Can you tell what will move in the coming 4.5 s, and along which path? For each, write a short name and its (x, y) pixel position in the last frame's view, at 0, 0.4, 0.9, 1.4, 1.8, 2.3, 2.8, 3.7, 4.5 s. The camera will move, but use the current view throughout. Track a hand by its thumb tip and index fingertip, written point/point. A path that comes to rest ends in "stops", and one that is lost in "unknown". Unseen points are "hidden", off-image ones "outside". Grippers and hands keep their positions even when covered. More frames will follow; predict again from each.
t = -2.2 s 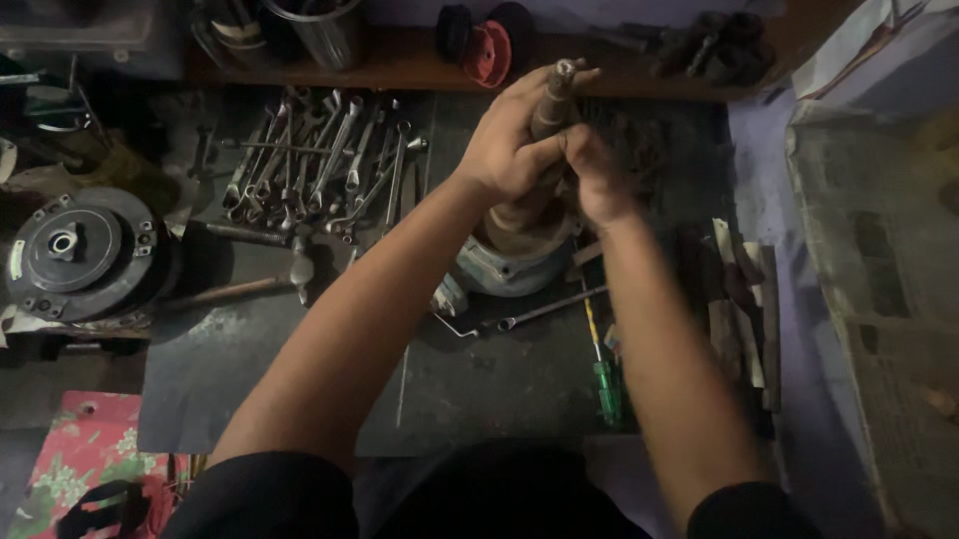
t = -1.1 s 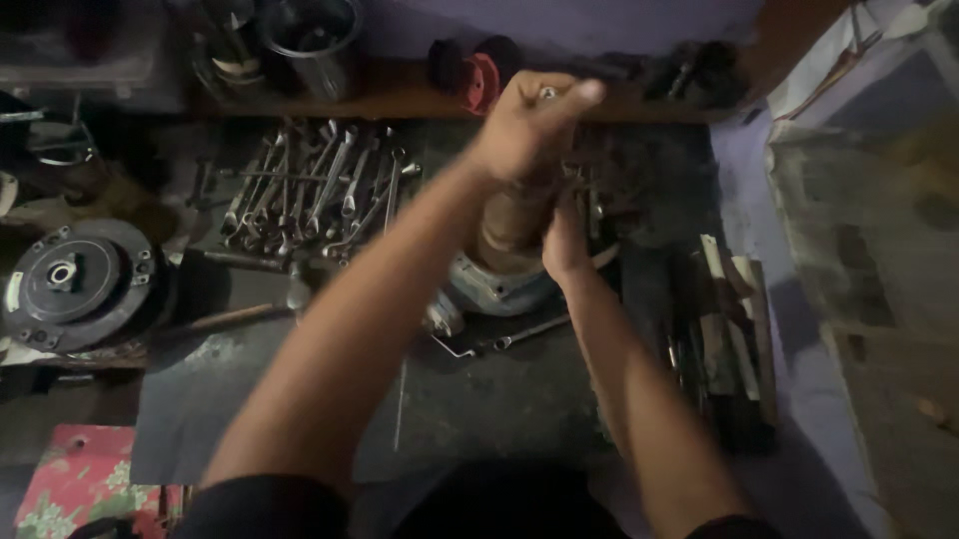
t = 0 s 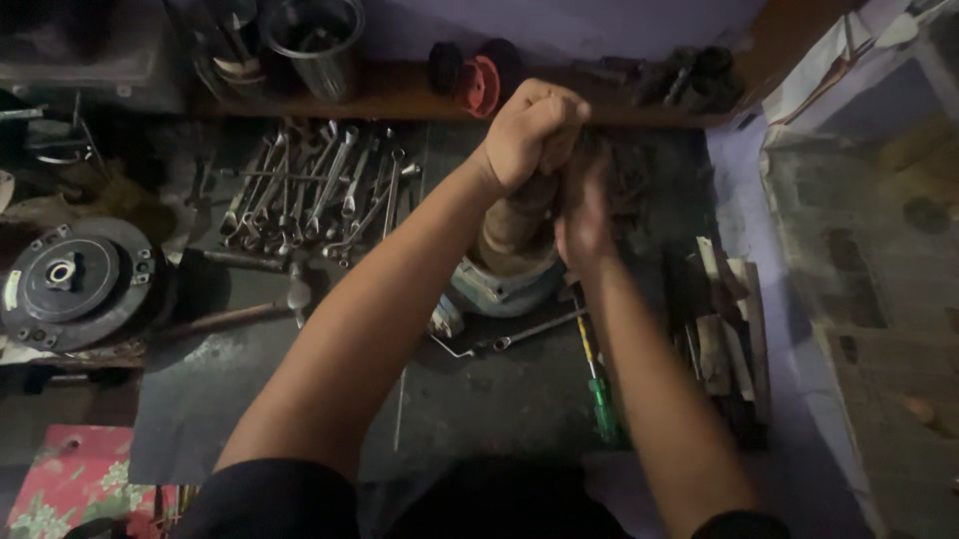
right hand: (609, 157)/(565, 127) (587, 126)/(545, 148) (553, 126)/(521, 143) (606, 174)/(560, 146) (600, 168)/(559, 135) (568, 199)/(563, 155) (556, 214)/(567, 165) (714, 281)/(735, 273) (691, 255)/(690, 249)

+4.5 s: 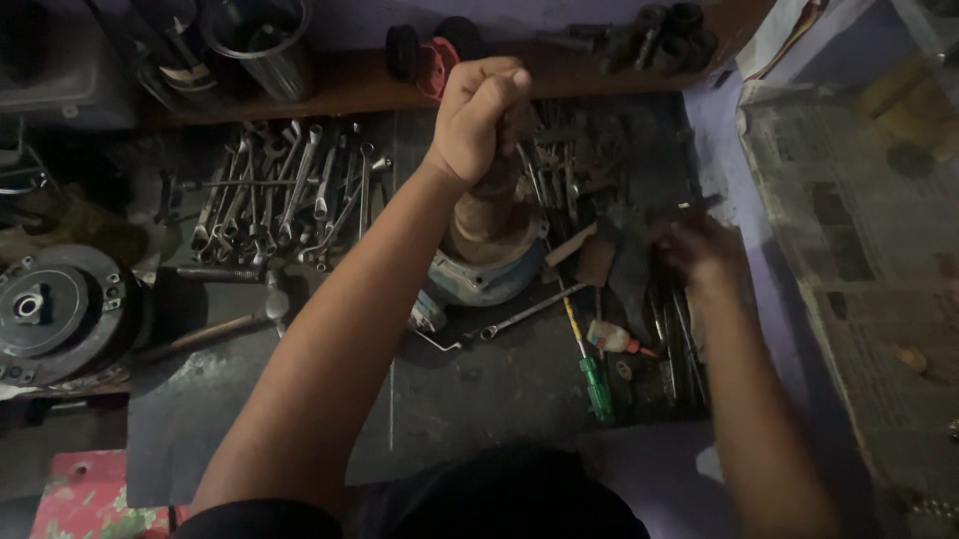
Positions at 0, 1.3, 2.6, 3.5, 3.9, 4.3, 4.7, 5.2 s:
rusty motor rotor with shaft and blue pump housing: (487, 213) (477, 219) (480, 219) (482, 216) (483, 216) (478, 225) (475, 225) (490, 244)
small piece of brown sandpaper: (682, 219) (539, 170) (523, 201) hidden hidden hidden hidden hidden
left hand: (519, 74)/(504, 116) (519, 76)/(508, 123) (520, 77)/(505, 123) (522, 78)/(510, 124) (519, 73)/(504, 120) (522, 81)/(508, 125) (519, 84)/(505, 129) (518, 53)/(509, 100)
right hand: (672, 226)/(672, 219) (528, 193)/(531, 170) (489, 231)/(500, 188) (536, 154)/(510, 125) (556, 131)/(506, 131) (561, 148)/(514, 139) (542, 176)/(516, 148) (563, 140)/(508, 121)

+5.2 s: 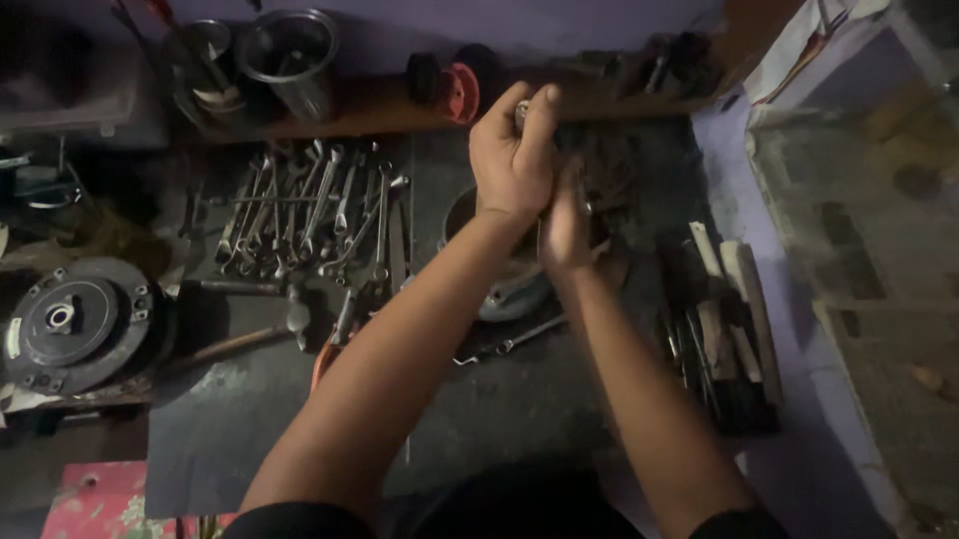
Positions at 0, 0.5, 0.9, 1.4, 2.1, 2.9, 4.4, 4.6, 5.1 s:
rusty motor rotor with shaft and blue pump housing: (514, 265) (512, 264) (504, 239) (505, 248) (506, 243) (505, 241) (512, 247) stops
left hand: (550, 92)/(538, 133) (552, 96)/(540, 139) (565, 105)/(551, 145) (549, 129)/(528, 144) (589, 100)/(569, 135) (584, 102)/(546, 142) (577, 102)/(541, 146) (574, 101)/(541, 143) (566, 99)/(528, 142)
right hand: (583, 169)/(530, 150) (534, 203)/(530, 172) (501, 281)/(536, 189) (502, 278)/(534, 179) (501, 258)/(548, 167) (500, 276)/(536, 190) (491, 259)/(523, 189) (520, 236)/(524, 190) (484, 265)/(524, 169)

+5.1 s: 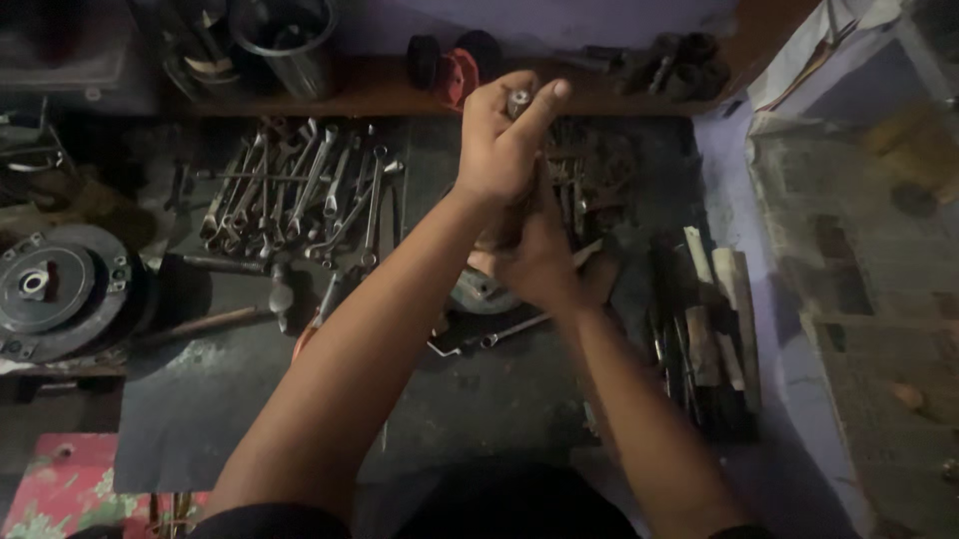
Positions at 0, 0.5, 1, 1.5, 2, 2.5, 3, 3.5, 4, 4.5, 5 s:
left hand: (564, 85)/(523, 129) (572, 94)/(531, 132) (574, 98)/(532, 132) (575, 108)/(529, 137) (571, 118)/(533, 140) (575, 123)/(535, 143) (576, 101)/(540, 133) (581, 101)/(545, 128) (602, 99)/(545, 128) (595, 111)/(543, 130) (606, 100)/(544, 131)
right hand: (473, 255)/(518, 157) (477, 222)/(522, 152) (501, 216)/(515, 183) (487, 258)/(509, 193) (500, 248)/(515, 169) (491, 261)/(537, 163) (510, 244)/(527, 166) (502, 246)/(525, 164) (503, 241)/(528, 168) (495, 241)/(532, 158) (502, 236)/(530, 152)

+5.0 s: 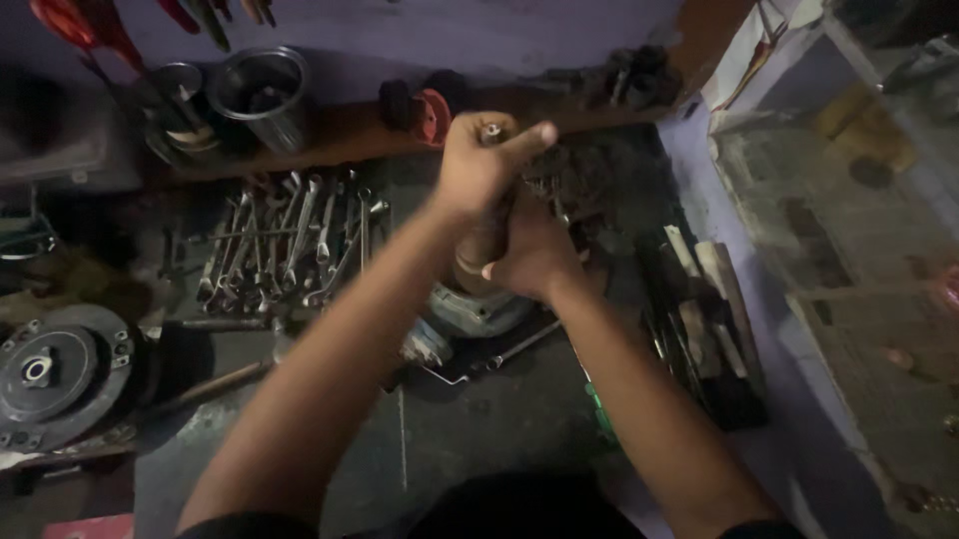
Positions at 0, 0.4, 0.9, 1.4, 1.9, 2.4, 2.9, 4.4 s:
rusty motor rotor with shaft and blue pump housing: (478, 249) (481, 244) (479, 241) (481, 256) (485, 281) (493, 282) (484, 280) (484, 250)
left hand: (559, 125)/(507, 158) (555, 164)/(494, 167) (559, 138)/(501, 153) (554, 116)/(512, 151) (541, 136)/(512, 158) (546, 136)/(511, 156) (557, 126)/(505, 165) (536, 138)/(496, 167)
right hand: (484, 260)/(501, 178) (485, 263)/(507, 189) (485, 265)/(507, 188) (486, 253)/(504, 183) (463, 238)/(513, 165) (474, 239)/(495, 174) (477, 244)/(494, 183) (479, 292)/(493, 224)

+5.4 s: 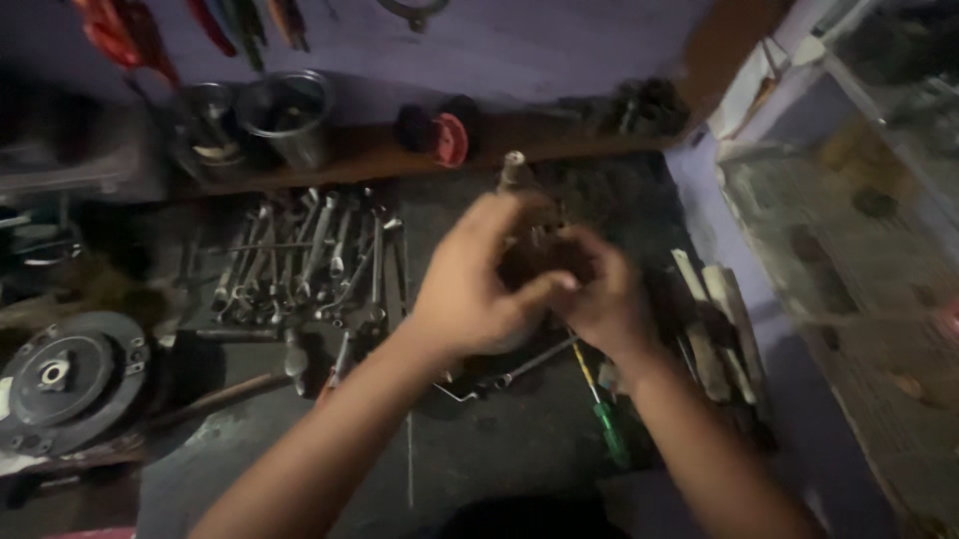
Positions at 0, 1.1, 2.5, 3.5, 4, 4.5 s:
rusty motor rotor with shaft and blue pump housing: (517, 247) (483, 269) (499, 259) (496, 249) (488, 243) (488, 243)
small piece of brown sandpaper: (536, 262) (455, 218) (468, 217) hidden hidden hidden
left hand: (566, 281)/(544, 202) (463, 228)/(457, 230) (465, 237)/(459, 217) (520, 278)/(469, 201) (533, 262)/(478, 223) (530, 254)/(478, 219)
right hand: (543, 282)/(549, 243) (476, 137)/(498, 175) (499, 128)/(511, 174) (498, 129)/(508, 171) (494, 130)/(507, 170) (490, 135)/(506, 171)

